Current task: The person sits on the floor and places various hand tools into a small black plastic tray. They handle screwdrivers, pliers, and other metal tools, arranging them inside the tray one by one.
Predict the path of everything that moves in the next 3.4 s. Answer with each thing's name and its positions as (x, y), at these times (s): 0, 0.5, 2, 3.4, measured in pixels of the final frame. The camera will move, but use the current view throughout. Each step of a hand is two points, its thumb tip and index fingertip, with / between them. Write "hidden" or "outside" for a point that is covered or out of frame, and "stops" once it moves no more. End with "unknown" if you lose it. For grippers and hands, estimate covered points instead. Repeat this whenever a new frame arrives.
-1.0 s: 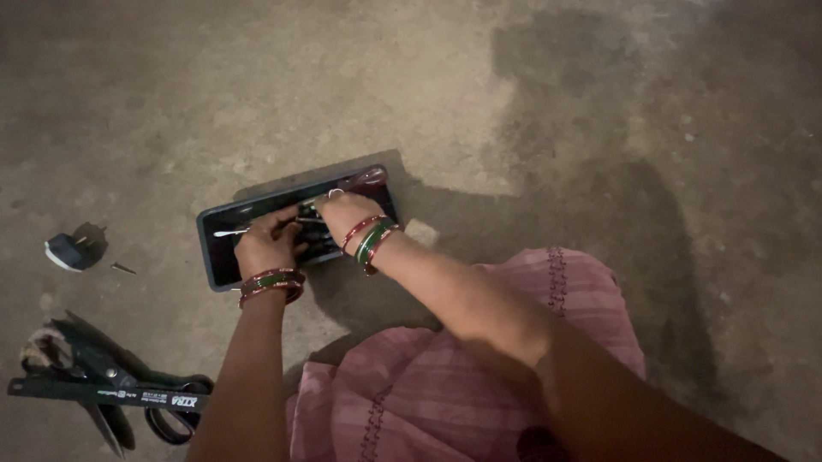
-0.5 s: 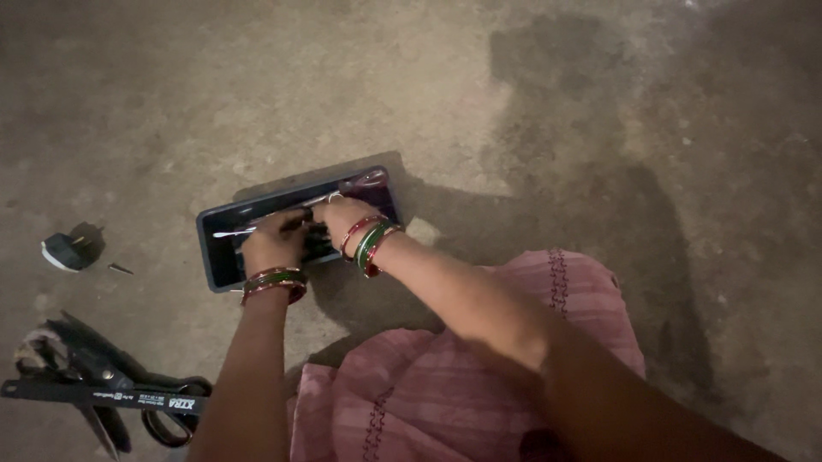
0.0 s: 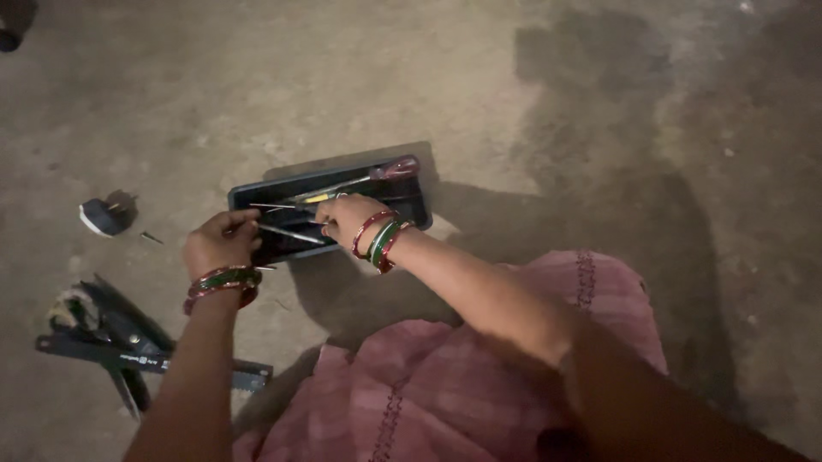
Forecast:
left hand: (252, 224)/(254, 213) (254, 238)/(260, 233) (276, 260)/(272, 244) (151, 283)/(143, 266)
right hand: (327, 228)/(322, 221) (330, 229)/(321, 221) (320, 233)/(324, 212) (173, 304)/(156, 294)

